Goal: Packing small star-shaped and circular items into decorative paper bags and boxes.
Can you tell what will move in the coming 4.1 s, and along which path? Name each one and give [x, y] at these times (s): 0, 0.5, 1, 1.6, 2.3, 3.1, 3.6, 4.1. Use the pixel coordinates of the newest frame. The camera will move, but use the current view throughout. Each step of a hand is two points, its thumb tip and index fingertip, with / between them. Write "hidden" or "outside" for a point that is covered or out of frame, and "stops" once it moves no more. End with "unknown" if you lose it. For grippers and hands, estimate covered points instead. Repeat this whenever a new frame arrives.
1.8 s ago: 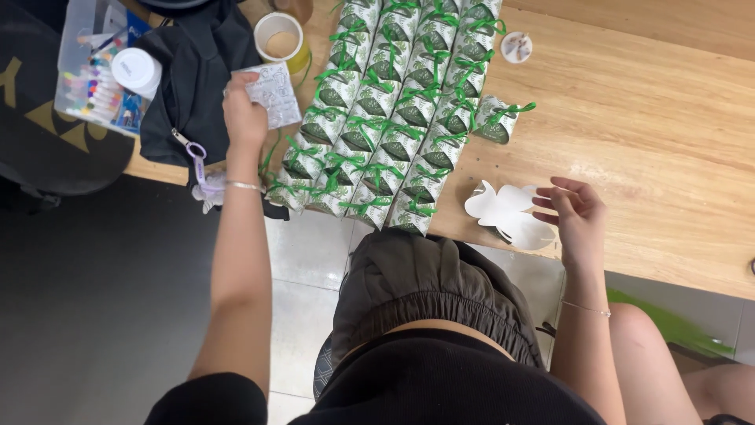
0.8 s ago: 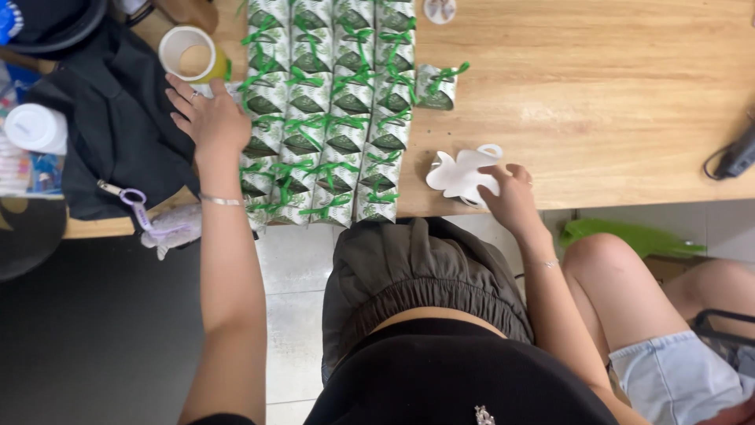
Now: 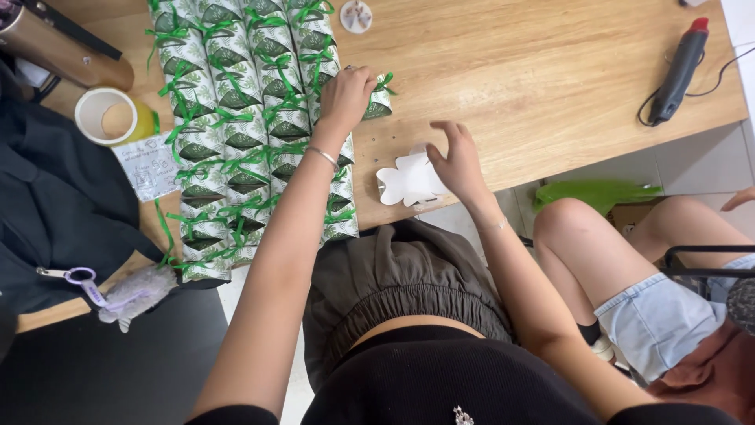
leaf-patterned paper gift box: [375, 100] [394, 136] [392, 140] [390, 140] [377, 143] stops
green ribbon: [383, 84] [396, 127] [409, 105] [388, 132] [385, 124] [375, 160] [105, 183] hidden
left hand: [373, 85]/[370, 82] [388, 134]/[387, 124] [389, 148]/[388, 140] [389, 137]/[384, 133] [371, 129]/[367, 136] [358, 168]/[363, 171] [65, 179]/[94, 179] [87, 108]/[79, 118]
right hand: [427, 149]/[431, 127] [395, 139]/[393, 101] [416, 88]/[409, 95] [397, 138]/[399, 134] [412, 125]/[417, 126] [381, 141]/[378, 142] [323, 146]/[310, 146] [329, 148]/[317, 150]

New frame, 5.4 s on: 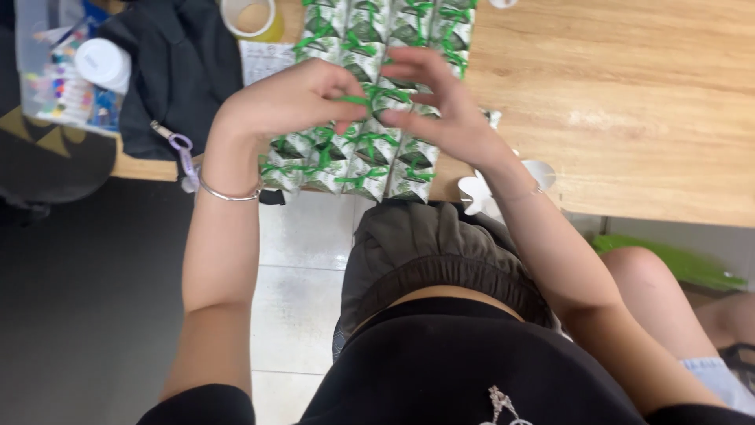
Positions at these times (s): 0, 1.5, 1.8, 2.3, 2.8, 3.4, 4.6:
green ribbon: [355, 102] [544, 111] [565, 94] [563, 109] [561, 114] [557, 117] [551, 123]
green ribbon: [355, 102] [512, 121] [541, 104] [546, 123] [548, 125] [543, 129] [542, 129]
left hand: [365, 117]/[363, 118] [448, 113]/[438, 127] [479, 90]/[471, 89] [482, 97]/[481, 98] [499, 107]/[498, 101] [491, 108]/[491, 100] [477, 82]/[479, 88]
right hand: [392, 102]/[397, 56] [567, 127]/[555, 141] [592, 121]/[581, 134] [588, 144]/[585, 152] [581, 153]/[583, 151] [579, 158]/[581, 157] [590, 149]/[596, 146]

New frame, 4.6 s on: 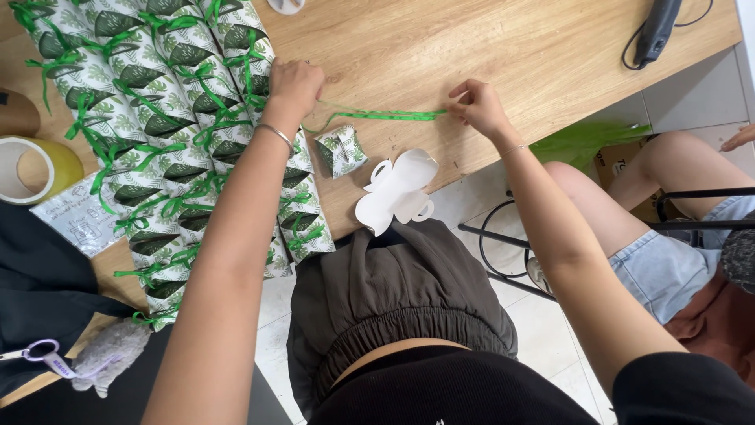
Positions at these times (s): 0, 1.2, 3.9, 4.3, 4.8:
leaf-patterned paper gift box: [340, 151] [340, 151] [329, 119] [320, 137] [337, 127]
green ribbon: [389, 114] [396, 124] [413, 104] stops
green ribbon: [389, 117] [397, 126] [413, 105] stops
left hand: [309, 92]/[314, 97] [331, 114]/[333, 109] [292, 169]/[315, 164] [351, 157]/[331, 144] [327, 131]/[325, 134]
right hand: [447, 107]/[452, 99] [443, 128]/[445, 103] [334, 128]/[330, 99] [326, 134]/[323, 110] [353, 83]/[353, 78]

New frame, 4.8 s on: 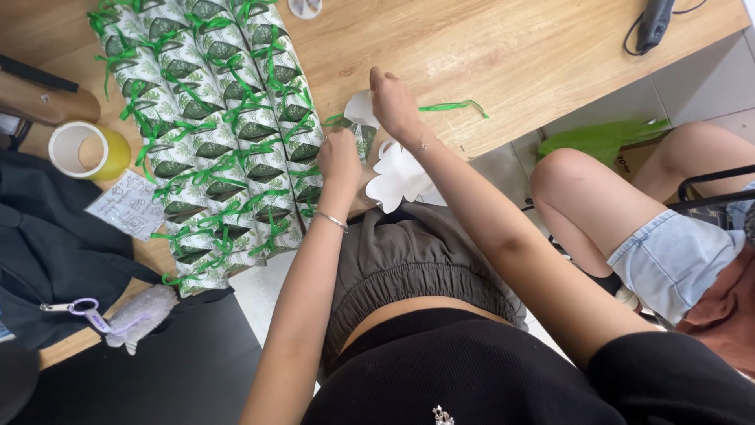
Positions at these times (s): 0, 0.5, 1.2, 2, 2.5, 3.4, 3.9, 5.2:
leaf-patterned paper gift box: [359, 130] [358, 125] [366, 120] [357, 137] [360, 157] stops
clear plastic bag with printed card: hidden hidden hidden hidden [368, 102] [328, 108] [344, 118] [338, 199]
light blue star ornament: hidden hidden hidden hidden [369, 103] [333, 110] [344, 122] [353, 100]
left hand: [350, 137]/[348, 140] [350, 137]/[351, 136] [366, 144]/[347, 124] [352, 169]/[344, 133] [351, 131]/[329, 117] [317, 106]/[314, 101] [310, 105]/[326, 98] [370, 142]/[326, 73]
right hand: [373, 92]/[373, 88] [361, 114]/[369, 114] [367, 120]/[367, 120] [361, 124]/[366, 114] [387, 73]/[386, 80] [390, 84]/[368, 101] [361, 118]/[354, 114] [377, 106]/[366, 81]

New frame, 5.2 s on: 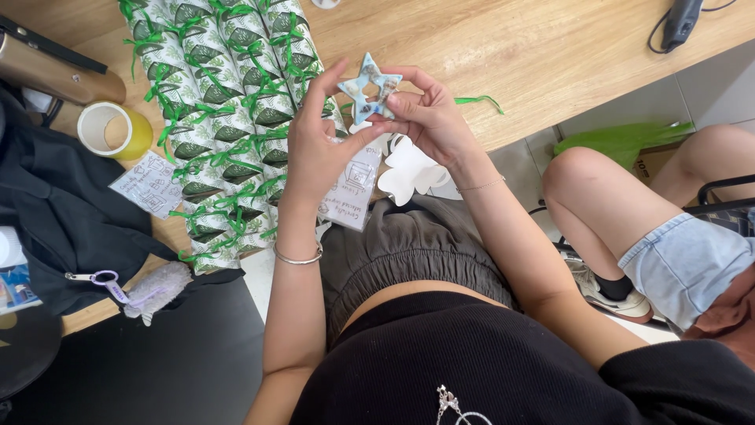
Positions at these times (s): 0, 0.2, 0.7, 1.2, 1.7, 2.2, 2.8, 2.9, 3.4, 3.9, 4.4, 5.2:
clear plastic bag with printed card: [353, 187] [355, 183] [356, 186] [358, 192] [371, 184] [364, 185] [362, 202] [364, 202] [362, 206] [365, 196] [360, 185] [371, 203]
light blue star ornament: [370, 90] [371, 91] [376, 98] [384, 87] [371, 94] [372, 98] [394, 92] [390, 94] stops
left hand: [386, 132]/[346, 62] [380, 123]/[350, 74] [383, 130]/[350, 67] [388, 138]/[328, 51] [393, 120]/[349, 84] [389, 125]/[355, 86] [404, 147]/[349, 63] [402, 137]/[354, 66] [404, 145]/[350, 60] [391, 133]/[365, 69] [377, 122]/[368, 76] [389, 117]/[373, 85]
right hand: [394, 98]/[384, 72] [395, 98]/[383, 65] [412, 80]/[391, 81] [419, 77]/[395, 75] [408, 90]/[384, 79] [398, 102]/[370, 70] [396, 119]/[390, 60] [393, 121]/[389, 63] [391, 126]/[389, 54] [392, 131]/[381, 53] [393, 123]/[382, 59] [432, 92]/[389, 51]

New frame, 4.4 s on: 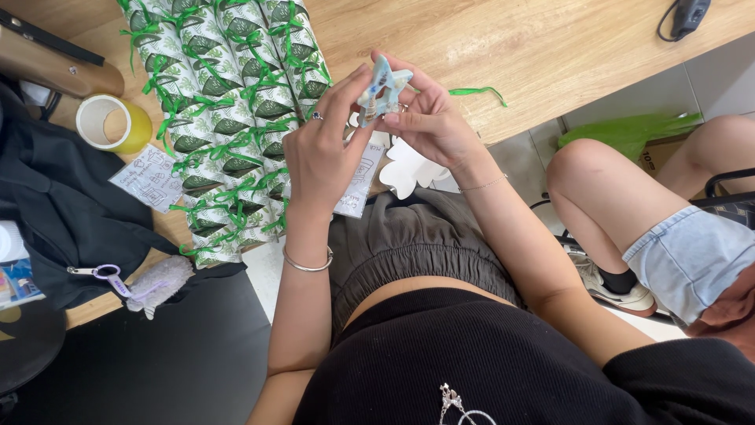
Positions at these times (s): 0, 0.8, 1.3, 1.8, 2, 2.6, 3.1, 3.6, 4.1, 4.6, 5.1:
clear plastic bag with printed card: [359, 183] [369, 201] [346, 193] [344, 195] [351, 201] [386, 186] [378, 190] [370, 195] [357, 197] [368, 198] [359, 194]
light blue star ornament: [382, 91] [384, 88] [396, 92] [404, 92] [405, 85] [411, 79] [381, 78] [374, 80] [377, 81] [383, 94] [406, 14]
left hand: [374, 119]/[365, 73] [386, 114]/[370, 82] [353, 99]/[410, 104] [365, 95]/[436, 118] [360, 94]/[421, 120] [399, 116]/[400, 70] [379, 104]/[372, 83] [370, 103]/[376, 94] [365, 95]/[384, 87] [376, 110]/[386, 107] [353, 124]/[359, 126]
right hand: [391, 120]/[380, 55] [430, 88]/[386, 47] [429, 81]/[395, 54] [454, 70]/[392, 56] [456, 64]/[398, 54] [454, 60]/[399, 51] [415, 86]/[392, 75] [408, 99]/[388, 82] [396, 120]/[404, 38] [392, 126]/[396, 67] [405, 35]/[419, 7]

